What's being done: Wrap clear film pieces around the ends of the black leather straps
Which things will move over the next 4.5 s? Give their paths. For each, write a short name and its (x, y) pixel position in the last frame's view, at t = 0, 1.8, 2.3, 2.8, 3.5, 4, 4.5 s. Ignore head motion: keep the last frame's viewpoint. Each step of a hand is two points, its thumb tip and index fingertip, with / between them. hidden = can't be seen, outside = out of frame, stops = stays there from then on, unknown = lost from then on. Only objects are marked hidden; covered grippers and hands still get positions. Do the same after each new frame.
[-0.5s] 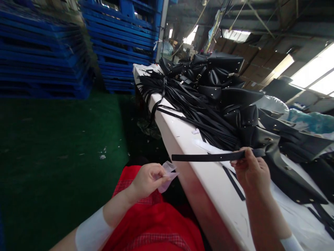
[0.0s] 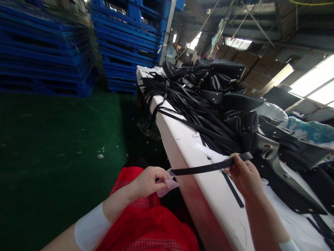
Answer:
black leather strap: (237, 160) hidden hidden (225, 191) (214, 191) (210, 181) (210, 192)
black leather strap: hidden (203, 127) (239, 167) outside (320, 250) (249, 207) (213, 192)
clear plastic film sleeve: (167, 184) hidden hidden (203, 219) (186, 219) (189, 208) (186, 207)
right hand: (234, 155)/(230, 159) (206, 124)/(206, 128) unknown

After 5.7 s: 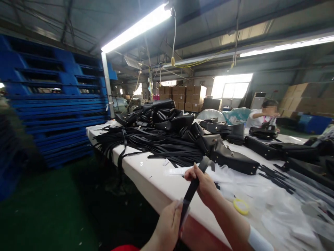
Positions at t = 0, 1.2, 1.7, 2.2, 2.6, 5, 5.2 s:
black leather strap: (189, 194) (195, 196) (188, 199) (292, 186) outside stops
black leather strap: (191, 191) (195, 188) (187, 198) (303, 189) outside stops
clear plastic film sleeve: (183, 215) (188, 231) (196, 212) (292, 189) outside stops
left hand: (183, 200)/(186, 216) (189, 188)/(192, 204) unknown
right hand: (194, 166)/(193, 181) (198, 155)/(199, 172) outside/(203, 247) outside outside unknown

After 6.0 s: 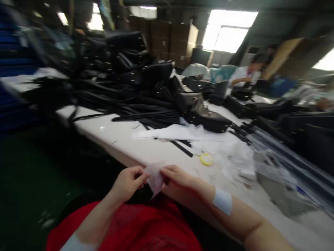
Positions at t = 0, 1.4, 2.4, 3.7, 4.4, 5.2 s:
clear plastic film sleeve: (155, 178) (151, 185) (147, 186) hidden (155, 193) (156, 179)
left hand: (152, 174)/(148, 179) (147, 185)/(144, 193) (139, 179)/(141, 182) (200, 167)/(207, 160) (205, 166)/(209, 162) (151, 177)/(152, 176)
right hand: (157, 171)/(156, 184) (155, 182)/(160, 188) (155, 188)/(158, 189) unknown

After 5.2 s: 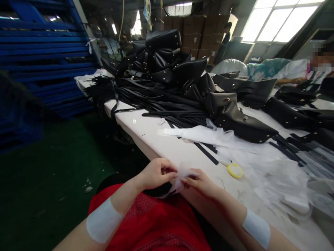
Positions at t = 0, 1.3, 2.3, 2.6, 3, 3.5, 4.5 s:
clear plastic film sleeve: (181, 178) (178, 182) (182, 176) (182, 175) (179, 174) (179, 174) (148, 168)
left hand: (177, 175)/(177, 174) (184, 174)/(174, 176) (186, 178)/(187, 175) (185, 175)/(185, 181) (180, 172)/(178, 175) (181, 175)/(181, 175) (153, 171)/(147, 180)
right hand: (182, 180)/(184, 185) (180, 183)/(182, 186) (180, 180)/(181, 183) (179, 182)/(181, 185) (181, 180)/(180, 183) (184, 172)/(184, 181) (176, 126)/(176, 127)

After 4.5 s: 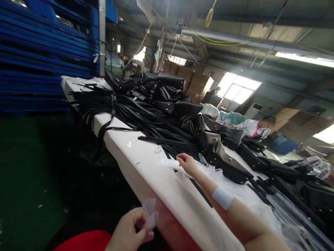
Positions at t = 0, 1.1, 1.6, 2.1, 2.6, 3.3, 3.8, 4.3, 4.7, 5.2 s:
clear plastic film sleeve: (150, 213) hidden hidden outside outside outside outside outside outside outside
black leather strap: hidden (170, 155) (190, 191) (187, 226) (182, 231) (211, 229) (213, 223) (203, 215) (187, 215) (188, 222)
black leather strap: hidden (172, 155) (193, 190) (190, 228) (187, 239) (223, 238) (221, 232) (211, 220) (205, 222) (227, 231)
right hand: (177, 158)/(176, 159) (172, 156)/(170, 156) (191, 215)/(185, 202) (177, 240)/(174, 239) (177, 247)/(167, 243) (210, 231)/(205, 227) (205, 229)/(201, 226) (196, 225)/(193, 230) (189, 237)/(184, 247) (215, 226)/(203, 236)

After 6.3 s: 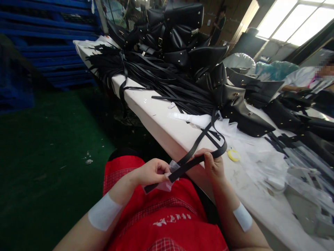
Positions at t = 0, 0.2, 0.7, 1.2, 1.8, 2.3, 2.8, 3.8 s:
clear plastic film sleeve: (167, 178) (164, 186) (165, 185) (170, 176) (167, 167) (171, 162) (175, 156) (188, 158)
black leather strap: (192, 151) (193, 152) (194, 150) (196, 146) (188, 143) (190, 138) (189, 137) (222, 119)
black leather strap: (219, 152) (224, 152) (224, 150) (202, 154) (189, 145) (192, 140) (191, 138) (225, 119)
left hand: (175, 180)/(169, 182) (174, 184)/(169, 186) (175, 182)/(170, 185) (180, 163)/(176, 173) (172, 166)/(169, 161) unknown
right hand: (206, 152)/(196, 157) (209, 153)/(199, 157) (210, 151)/(199, 156) (188, 155)/(185, 160) (182, 147)/(178, 152) (184, 140)/(174, 151) (188, 134)/(180, 145) (247, 84)/(232, 107)

